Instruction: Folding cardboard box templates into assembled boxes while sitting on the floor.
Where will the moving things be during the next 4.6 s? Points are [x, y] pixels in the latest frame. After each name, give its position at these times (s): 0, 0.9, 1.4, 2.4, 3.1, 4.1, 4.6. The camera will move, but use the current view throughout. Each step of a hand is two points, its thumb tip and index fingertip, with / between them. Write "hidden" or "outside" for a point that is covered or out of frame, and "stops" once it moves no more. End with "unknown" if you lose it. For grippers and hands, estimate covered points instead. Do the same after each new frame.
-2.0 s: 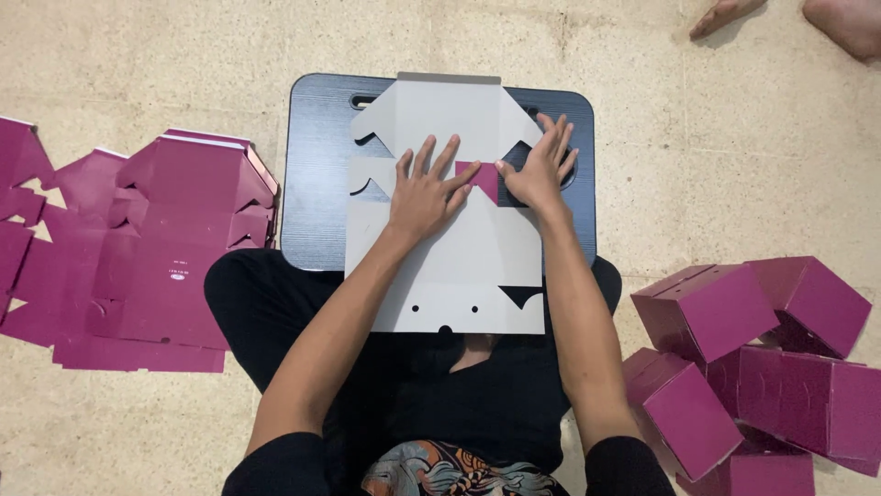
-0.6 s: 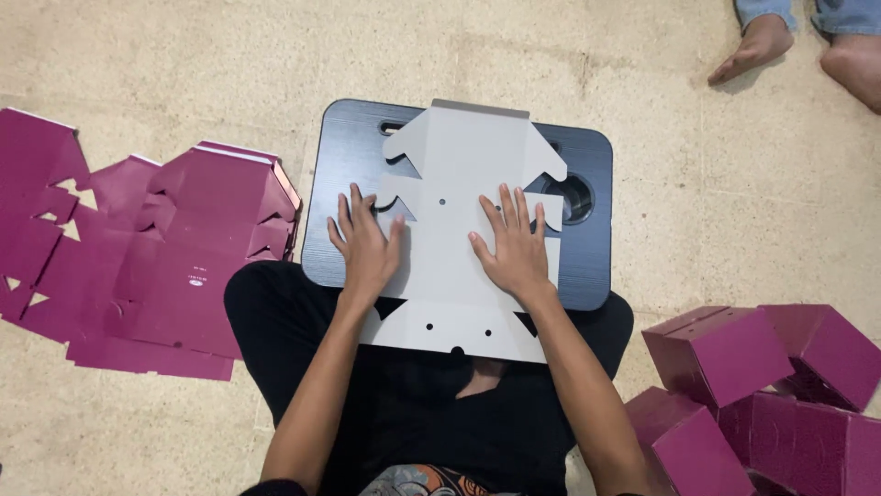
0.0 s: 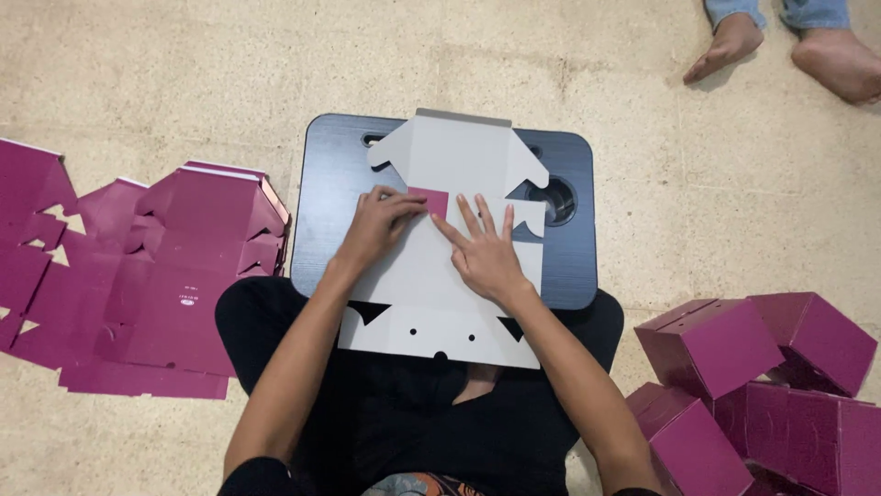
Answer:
left hand: [412, 214]/[424, 211] [416, 204]/[413, 196] [415, 224]/[416, 195] [416, 226]/[419, 187] [419, 220]/[421, 186] [424, 196]/[420, 184] [412, 215]/[365, 153]
right hand: [455, 248]/[432, 214] [449, 244]/[434, 216] [452, 242]/[435, 213] [449, 241]/[437, 216] [451, 242]/[438, 217] [451, 239]/[437, 210] [466, 237]/[461, 214]

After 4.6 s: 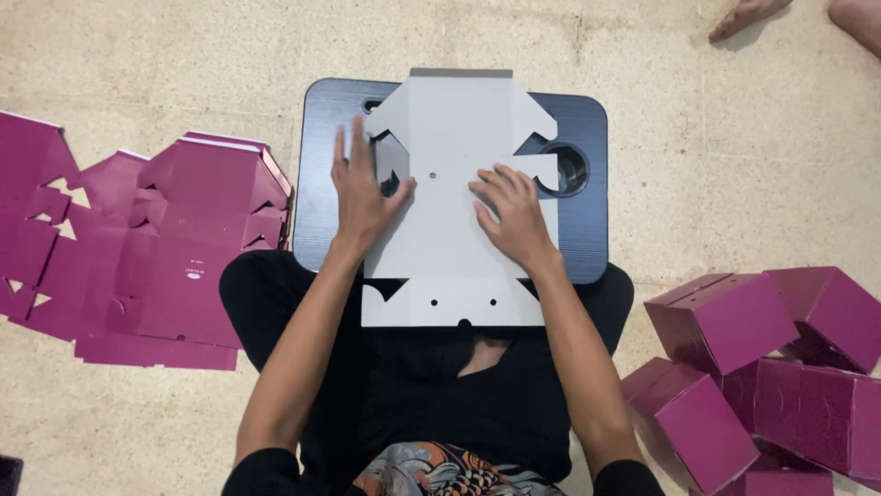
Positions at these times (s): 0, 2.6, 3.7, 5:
grey and magenta cardboard box template: [463, 198] [454, 177] stops
left hand: [416, 189]/[366, 124] [488, 246]/[492, 203] [486, 237]/[486, 193] [486, 233]/[488, 191]
right hand: [471, 211]/[466, 187] outside [507, 176]/[564, 138] [495, 233]/[544, 167]

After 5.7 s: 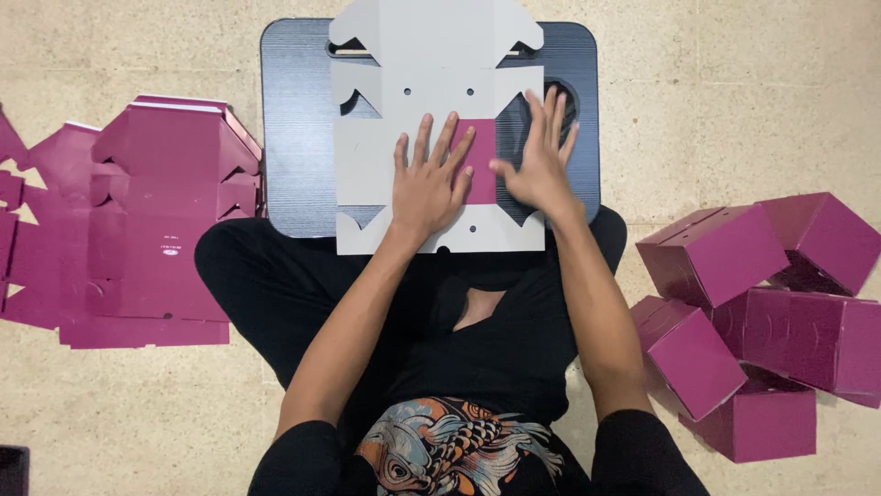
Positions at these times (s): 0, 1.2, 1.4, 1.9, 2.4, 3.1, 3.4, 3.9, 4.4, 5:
right hand: [485, 156]/[536, 90] [486, 169]/[535, 102] [487, 200]/[531, 128] [498, 122]/[540, 67] [484, 195]/[532, 126] [496, 122]/[540, 68] [490, 169]/[536, 107] [489, 153]/[544, 91] [496, 122]/[548, 75] [486, 201]/[523, 131]

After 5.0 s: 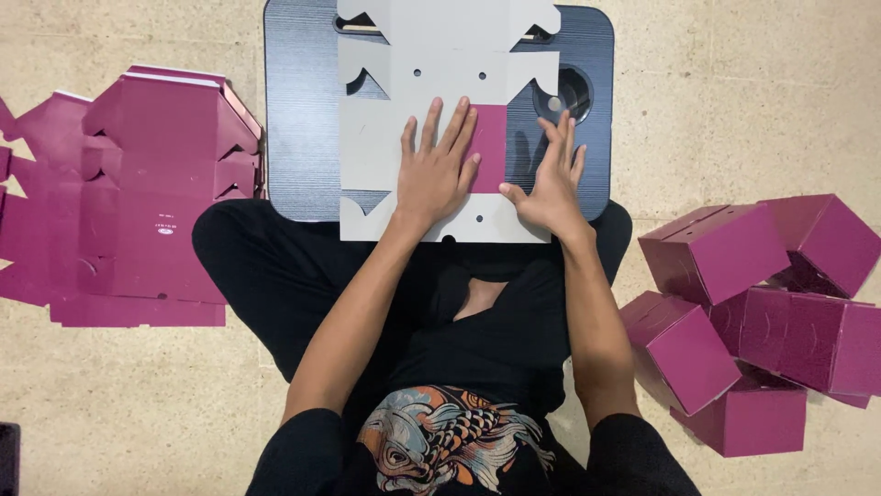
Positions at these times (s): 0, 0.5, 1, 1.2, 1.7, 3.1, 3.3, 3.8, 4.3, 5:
left hand: [476, 154]/[476, 112] [475, 152]/[477, 109] [474, 150]/[477, 108] [473, 151]/[479, 112] [473, 152]/[478, 113] [431, 120]/[431, 81] [449, 132]/[460, 113] [399, 156]/[396, 127] [362, 166]/[342, 159] [359, 140]/[363, 120]
right hand: [494, 190]/[536, 120] [507, 109]/[546, 54] [506, 111]/[544, 60] [500, 157]/[542, 98] [498, 169]/[546, 105] [441, 204]/[438, 173] [448, 189]/[455, 148] [457, 179]/[465, 136] stops

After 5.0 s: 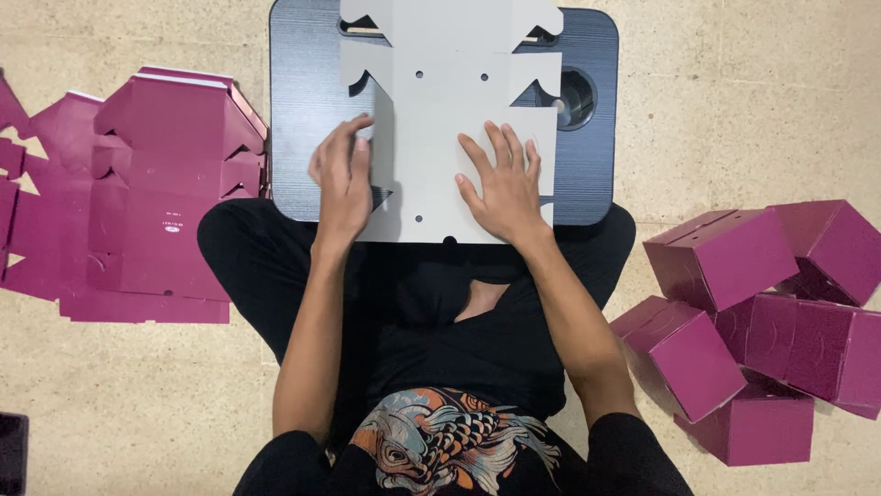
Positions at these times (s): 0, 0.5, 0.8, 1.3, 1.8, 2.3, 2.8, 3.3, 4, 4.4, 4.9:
left hand: [359, 141]/[364, 122] [422, 171]/[389, 121] [420, 186]/[345, 106] [411, 188]/[367, 61] [407, 191]/[388, 83] [396, 150]/[404, 112] [398, 137]/[402, 101] [403, 196]/[406, 105] [401, 114]/[398, 98] [403, 190]/[405, 106] [407, 146]/[403, 112]
right hand: [460, 177]/[463, 137] [437, 162]/[452, 128] [426, 185]/[445, 115] [436, 166]/[432, 127] [432, 183]/[428, 131] [431, 189]/[426, 138] [428, 185]/[423, 131] [431, 182]/[425, 132] [430, 183]/[428, 143] [429, 182]/[434, 137] [431, 180]/[434, 135]

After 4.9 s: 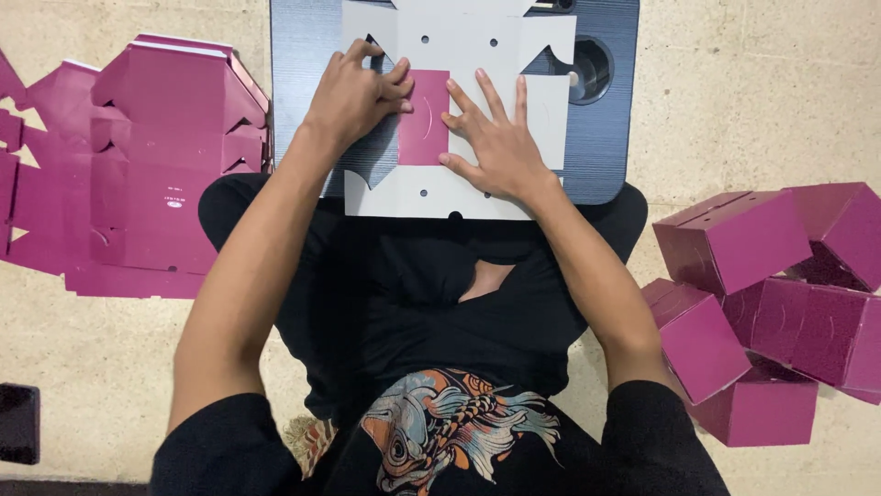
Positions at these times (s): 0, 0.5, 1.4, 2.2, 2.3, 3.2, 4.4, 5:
left hand: [413, 121]/[409, 85] [407, 106]/[412, 75] [412, 170]/[406, 84] [414, 130]/[412, 79] [415, 158]/[412, 85] [411, 142]/[409, 99] [414, 166]/[419, 92] [409, 129]/[421, 95]
right hand: [437, 157]/[441, 110] [437, 153]/[440, 110] [439, 152]/[440, 113] [441, 152]/[440, 115] [441, 151]/[441, 114] [440, 152]/[444, 117] [435, 172]/[439, 130] [436, 167]/[441, 131]

